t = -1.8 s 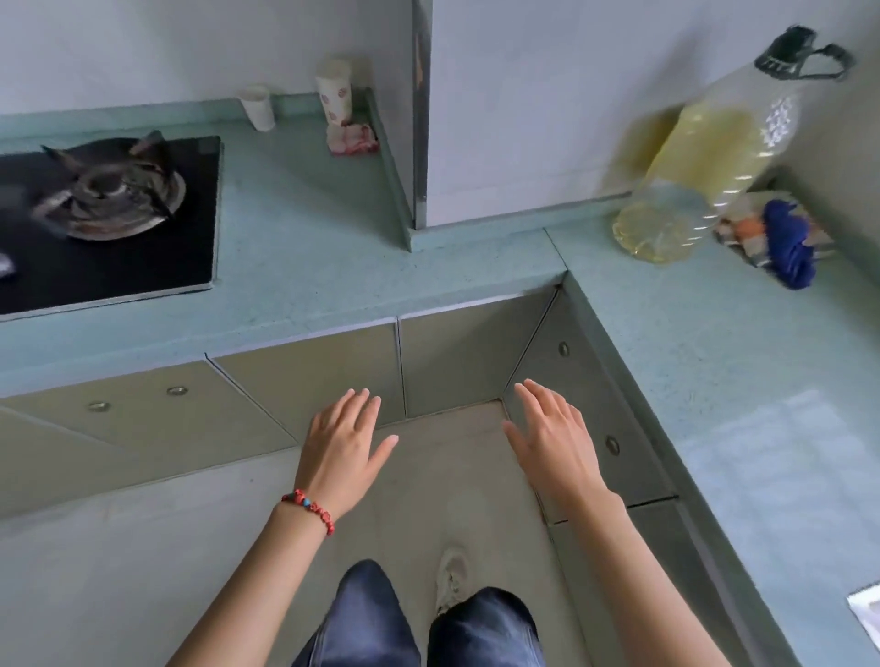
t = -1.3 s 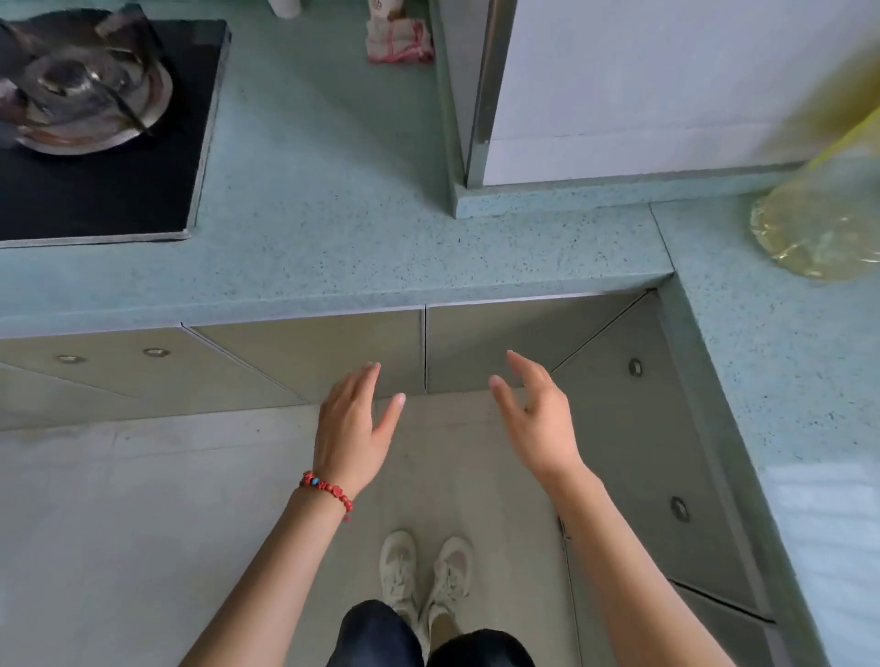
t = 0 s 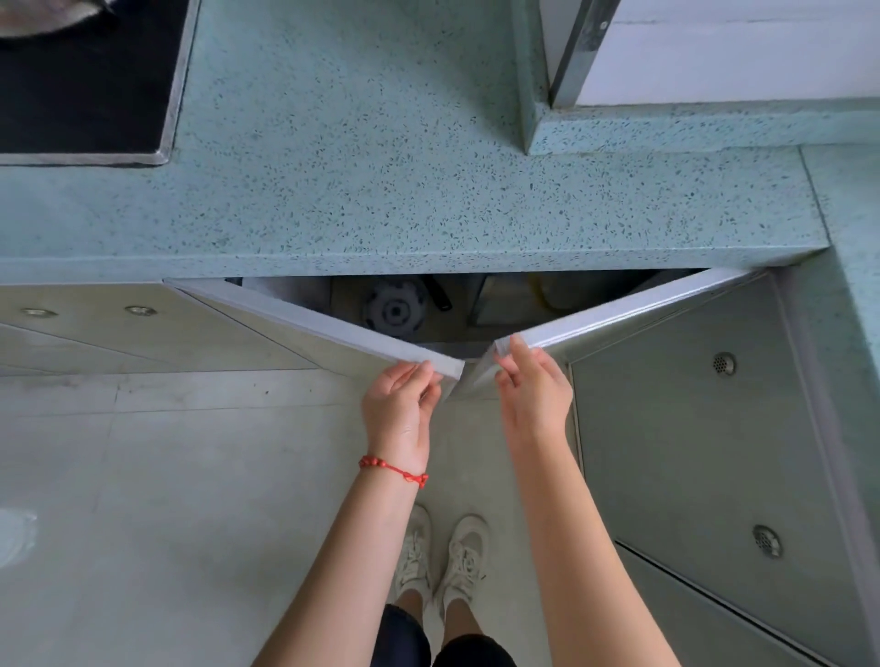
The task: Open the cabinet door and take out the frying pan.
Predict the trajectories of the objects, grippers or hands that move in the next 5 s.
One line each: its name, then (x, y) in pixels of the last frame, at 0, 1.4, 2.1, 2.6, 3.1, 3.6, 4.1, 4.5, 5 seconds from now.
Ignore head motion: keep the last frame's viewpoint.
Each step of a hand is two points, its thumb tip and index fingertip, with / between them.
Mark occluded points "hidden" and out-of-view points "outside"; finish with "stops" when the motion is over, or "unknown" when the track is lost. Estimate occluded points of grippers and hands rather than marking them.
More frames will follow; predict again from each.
olive-grey cabinet door: (330, 344) (272, 409) (215, 420) stops
olive-grey cabinet door: (598, 334) (654, 394) (517, 372) stops
black frying pan: (435, 289) (435, 289) (435, 289) (435, 289) (435, 289) (435, 289) (401, 318) stops
left hand: (429, 363)/(423, 360) (219, 601)/(214, 595) (333, 579)/(312, 539) (398, 423)/(373, 413) (405, 352)/(389, 342) (417, 312)/(406, 294) (429, 296)/(425, 300) (430, 301)/(427, 302) (424, 304)/(425, 301)
right hand: (510, 338)/(523, 358) (770, 582)/(760, 571) (513, 559)/(538, 503) (478, 416)/(492, 384) (443, 331)/(455, 313) (432, 294)/(435, 285) (425, 317)/(429, 301) (424, 320)/(423, 317) (414, 317)/(414, 324)

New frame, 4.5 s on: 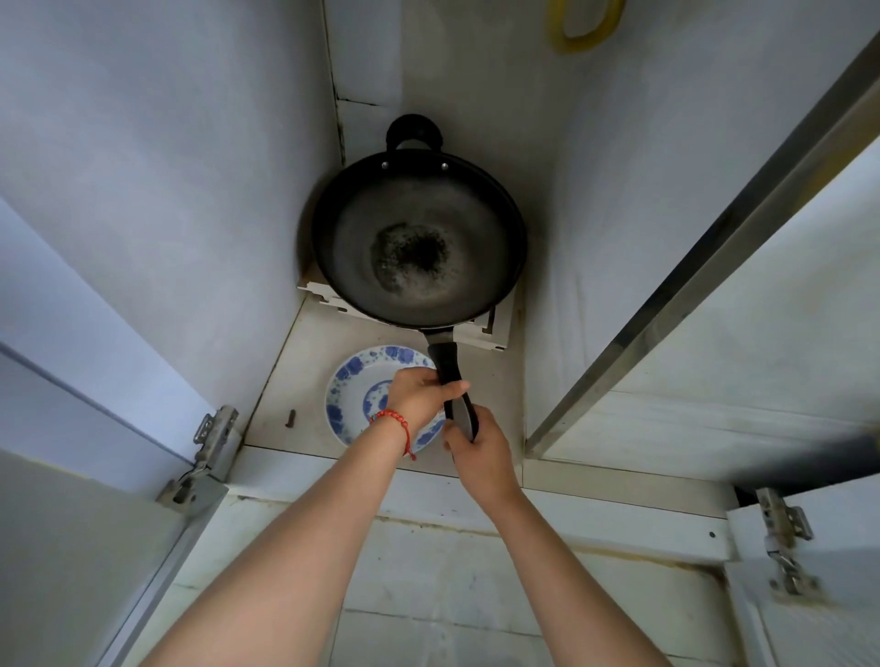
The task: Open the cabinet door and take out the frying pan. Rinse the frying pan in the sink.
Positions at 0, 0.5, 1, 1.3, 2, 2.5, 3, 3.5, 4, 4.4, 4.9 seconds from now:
black frying pan: (419, 242) (416, 245) (402, 228) (389, 230) hidden hidden hidden hidden hidden hidden hidden
left hand: (467, 381)/(459, 385) (454, 386)/(455, 382) (452, 402)/(455, 394) (448, 477)/(454, 468) unknown
right hand: (449, 418)/(448, 413) (430, 408)/(428, 423) (429, 436)/(428, 455) (418, 529)/(420, 562) unknown

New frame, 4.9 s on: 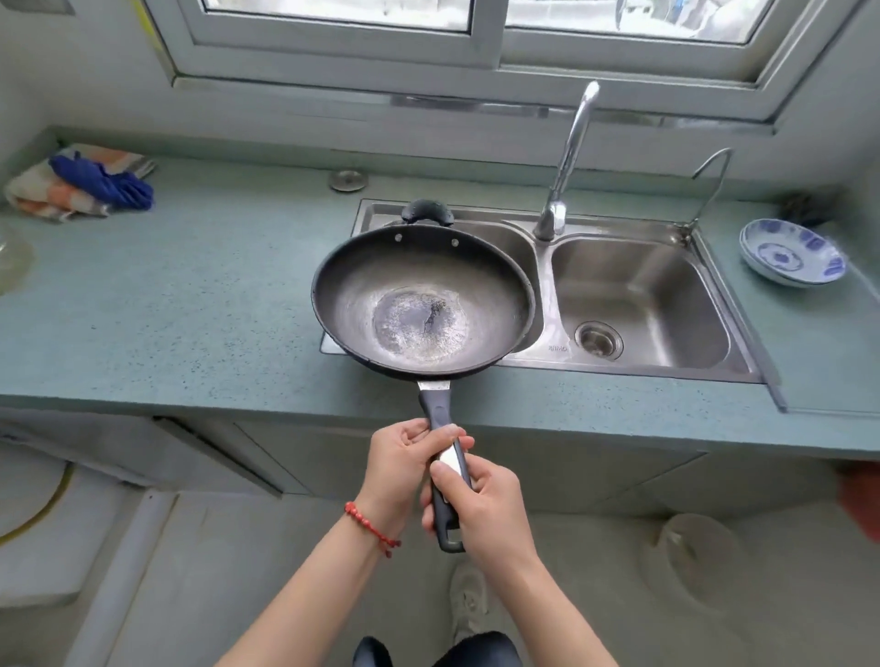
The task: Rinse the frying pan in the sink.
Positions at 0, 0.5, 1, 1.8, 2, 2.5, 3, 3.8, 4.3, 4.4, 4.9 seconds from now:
black frying pan: (424, 301) (464, 270) (444, 263) (440, 270) (445, 267) (462, 264) (469, 259) (458, 264) (443, 268) (440, 270) (440, 260)
left hand: (456, 427)/(461, 440) (485, 362)/(491, 374) (463, 343)/(471, 354) (459, 340)/(458, 347) (457, 339)/(456, 343) (459, 330)/(455, 343) (471, 318)/(454, 342) (461, 329)/(455, 340) (452, 328)/(454, 341) (451, 330)/(454, 347) (464, 331)/(453, 350)
right hand: (432, 464)/(430, 486) (471, 385)/(466, 396) (446, 353)/(441, 364) (473, 323)/(466, 343) (524, 286)/(517, 291) (552, 225)/(551, 231) (570, 224)/(570, 224) (552, 248)/(546, 257) (429, 331)/(442, 348) (423, 330)/(426, 344) (433, 342)/(437, 344)

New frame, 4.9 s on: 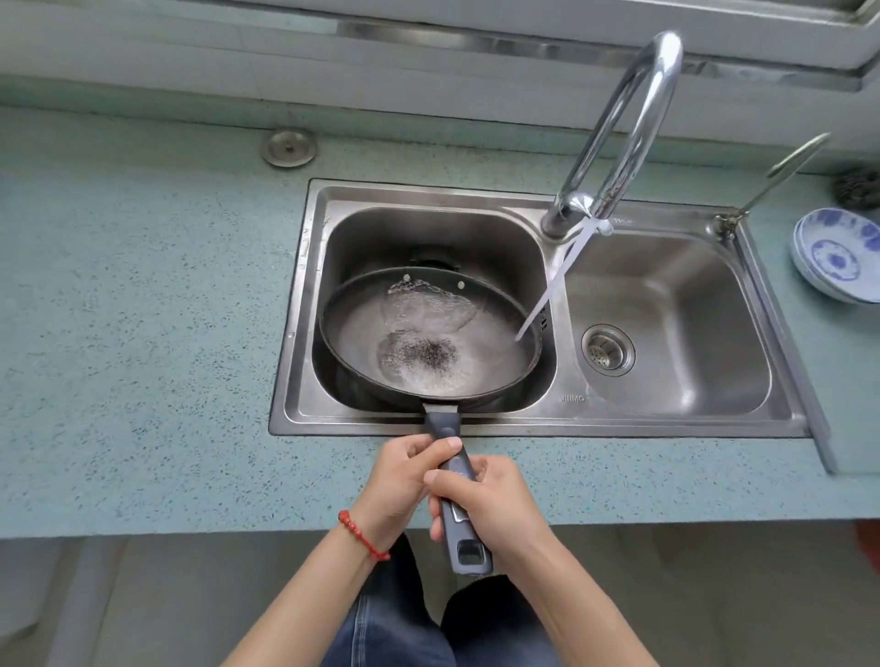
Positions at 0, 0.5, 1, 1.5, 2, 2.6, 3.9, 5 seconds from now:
black frying pan: (430, 334) (469, 337) (459, 344) (444, 337) (427, 320) (437, 309) (514, 341) (535, 337)
left hand: (467, 442)/(453, 466) (503, 476)/(513, 484) (522, 484)/(524, 488) (511, 473)/(517, 470) (509, 476)/(511, 483) (518, 472)/(520, 475) (536, 457)/(550, 466) (558, 445)/(586, 461)
right hand: (427, 480)/(435, 498) (475, 530)/(488, 538) (505, 539)/(508, 549) (494, 545)/(512, 556) (518, 553)/(535, 577) (528, 554)/(531, 569) (537, 535)/(531, 537) (551, 512)/(554, 531)

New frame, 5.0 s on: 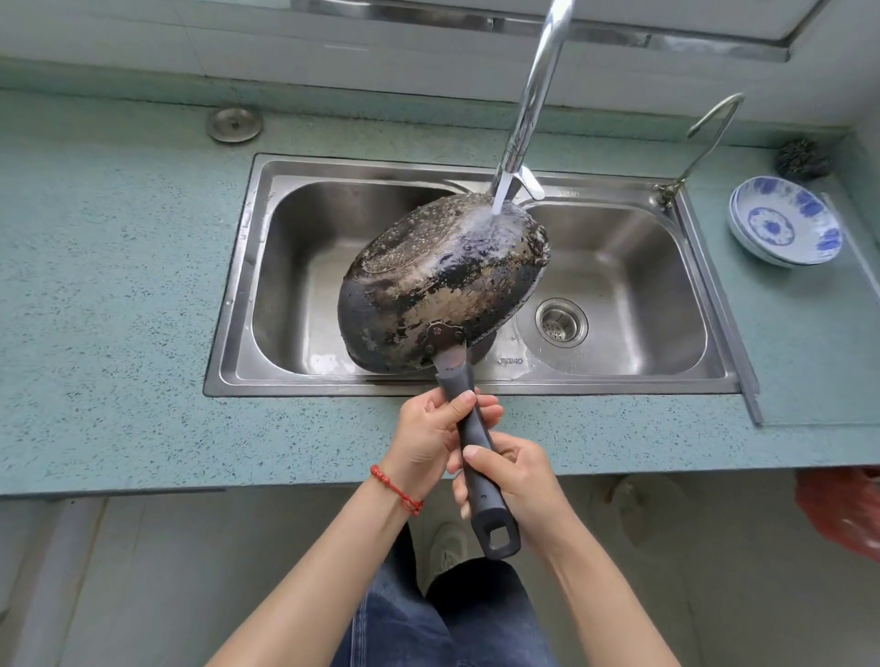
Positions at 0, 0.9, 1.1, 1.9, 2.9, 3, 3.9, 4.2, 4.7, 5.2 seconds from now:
black frying pan: (443, 283) (438, 282) (453, 284) (425, 278) (461, 277) (458, 278) (369, 274) (366, 259) (375, 267) (362, 243)
left hand: (472, 392)/(492, 401) (474, 388)/(486, 395) (475, 390)/(489, 395) (471, 387)/(483, 397) (482, 396)/(502, 400) (481, 394)/(501, 399) (452, 387)/(457, 392) (457, 387)/(461, 395) (440, 380)/(470, 384) (457, 390)/(465, 392)
right hand: (456, 449)/(455, 464) (466, 436)/(459, 449) (470, 437)/(464, 457) (464, 435)/(450, 433) (479, 444)/(475, 461) (478, 443)/(472, 458) (439, 440)/(436, 439) (447, 433)/(439, 429) (439, 434)/(437, 457) (436, 469)/(440, 471)

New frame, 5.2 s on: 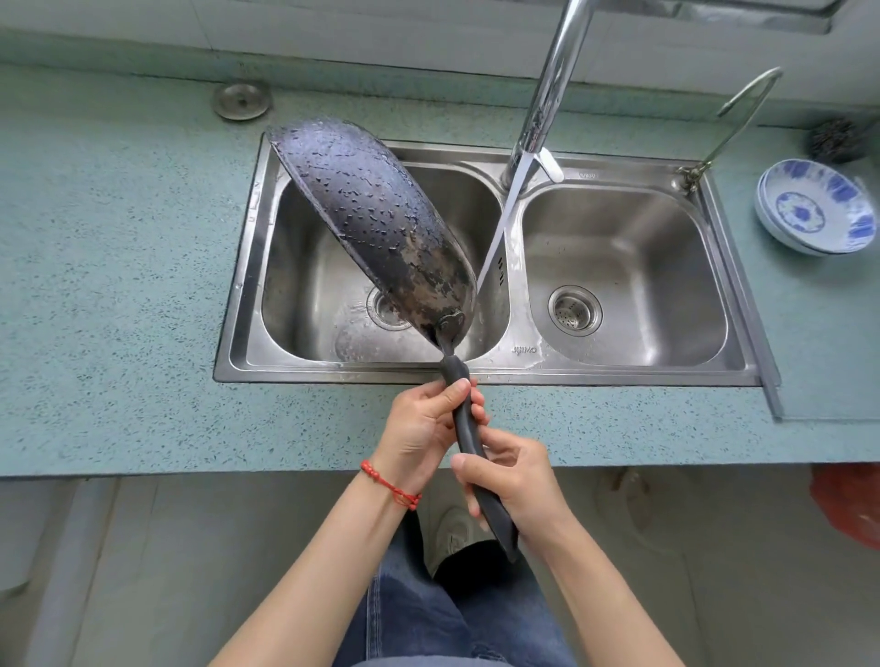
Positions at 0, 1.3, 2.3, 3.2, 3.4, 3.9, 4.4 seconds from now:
black frying pan: (377, 227) (392, 233) (452, 265) (404, 295) (403, 293) (389, 291) (398, 281)
left hand: (473, 381)/(480, 382) (451, 363)/(468, 385) (478, 392)/(488, 408) (433, 398)/(448, 421) (431, 392)/(445, 413) (424, 363)/(436, 381) (421, 372)/(427, 381)
right hand: (451, 462)/(454, 463) (434, 435)/(430, 450) (462, 439)/(454, 461) (418, 447)/(406, 477) (413, 434)/(401, 462) (400, 379)/(400, 409) (523, 301)/(512, 310)

